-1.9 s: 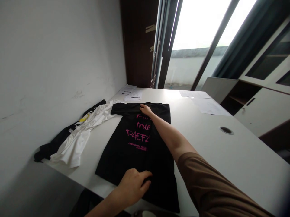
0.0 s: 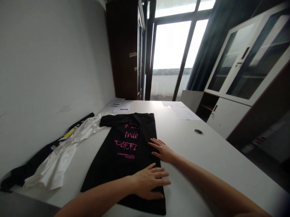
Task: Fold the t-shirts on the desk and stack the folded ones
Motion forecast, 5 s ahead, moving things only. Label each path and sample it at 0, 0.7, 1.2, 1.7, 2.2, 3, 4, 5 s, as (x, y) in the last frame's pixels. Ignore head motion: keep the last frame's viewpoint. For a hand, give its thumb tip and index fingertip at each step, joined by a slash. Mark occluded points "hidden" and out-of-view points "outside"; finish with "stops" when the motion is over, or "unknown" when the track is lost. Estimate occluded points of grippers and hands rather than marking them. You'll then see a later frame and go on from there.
left hand: (165, 200)/(174, 184) (161, 185)/(166, 171) (162, 185)/(162, 162) (156, 180)/(160, 166) (155, 179)/(159, 164) (133, 150)/(135, 144) (138, 154)/(141, 147) (138, 154)/(142, 147)
right hand: (153, 154)/(148, 143) (154, 155)/(150, 146) (154, 150)/(151, 144) (154, 150)/(151, 145) (154, 150)/(150, 145) (153, 151)/(150, 145) (138, 188)/(130, 176) (140, 175)/(132, 167)

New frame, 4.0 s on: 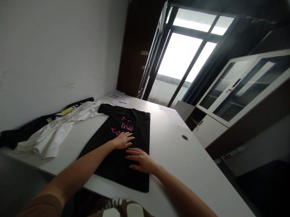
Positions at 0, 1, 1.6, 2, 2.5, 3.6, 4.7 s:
left hand: (131, 143)/(135, 138) (132, 143)/(136, 138) (130, 139)/(133, 134) (114, 120)/(114, 120) (104, 114)/(103, 114) (106, 108)/(105, 106) (129, 130)/(132, 126)
right hand: (130, 169)/(124, 158) (133, 159)/(127, 151) (134, 159)/(128, 151) (134, 159)/(129, 151) (134, 158)/(129, 150) (141, 135)/(139, 135) (131, 116)/(136, 112)

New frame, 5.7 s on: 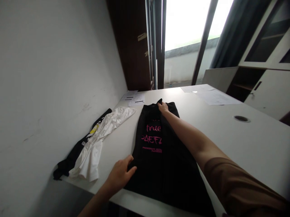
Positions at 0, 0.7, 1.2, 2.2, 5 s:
black t-shirt with pink lettering: (159, 143) (164, 143) (165, 143) (165, 143) (173, 157)
left hand: (134, 168)/(134, 166) (171, 196)/(178, 177) unknown
right hand: (159, 104)/(158, 105) (174, 109)/(176, 108) (176, 119)/(173, 118) (193, 150)/(182, 146) unknown

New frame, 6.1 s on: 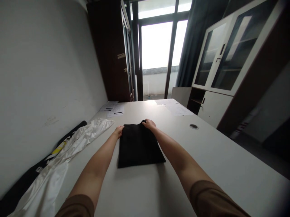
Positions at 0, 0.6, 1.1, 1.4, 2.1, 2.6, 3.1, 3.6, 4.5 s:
left hand: (127, 123)/(127, 124) (130, 133)/(131, 130) (137, 146)/(138, 139) (135, 147)/(136, 141) stops
right hand: (143, 122)/(145, 121) (145, 130)/(144, 127) (143, 145)/(141, 140) stops

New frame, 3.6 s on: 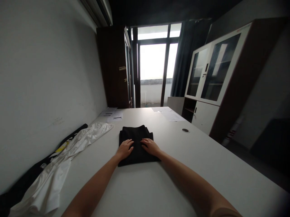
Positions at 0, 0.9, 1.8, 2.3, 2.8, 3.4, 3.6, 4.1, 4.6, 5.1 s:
right hand: (142, 146)/(140, 142) (142, 146)/(140, 142) (142, 146)/(140, 142) (142, 146)/(140, 142) (147, 142)/(146, 139) stops

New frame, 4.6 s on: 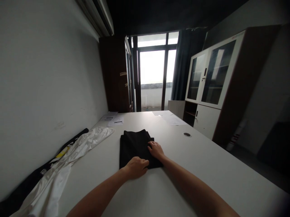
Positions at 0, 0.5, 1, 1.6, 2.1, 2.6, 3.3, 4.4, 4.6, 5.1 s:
left hand: (147, 169)/(145, 168) (147, 170)/(146, 168) (147, 169)/(146, 168) (147, 169)/(146, 168) (147, 169)/(146, 168) (147, 169)/(146, 168) (147, 168)/(146, 167) (131, 150)/(129, 148) (126, 151)/(124, 146) (125, 152)/(126, 150)

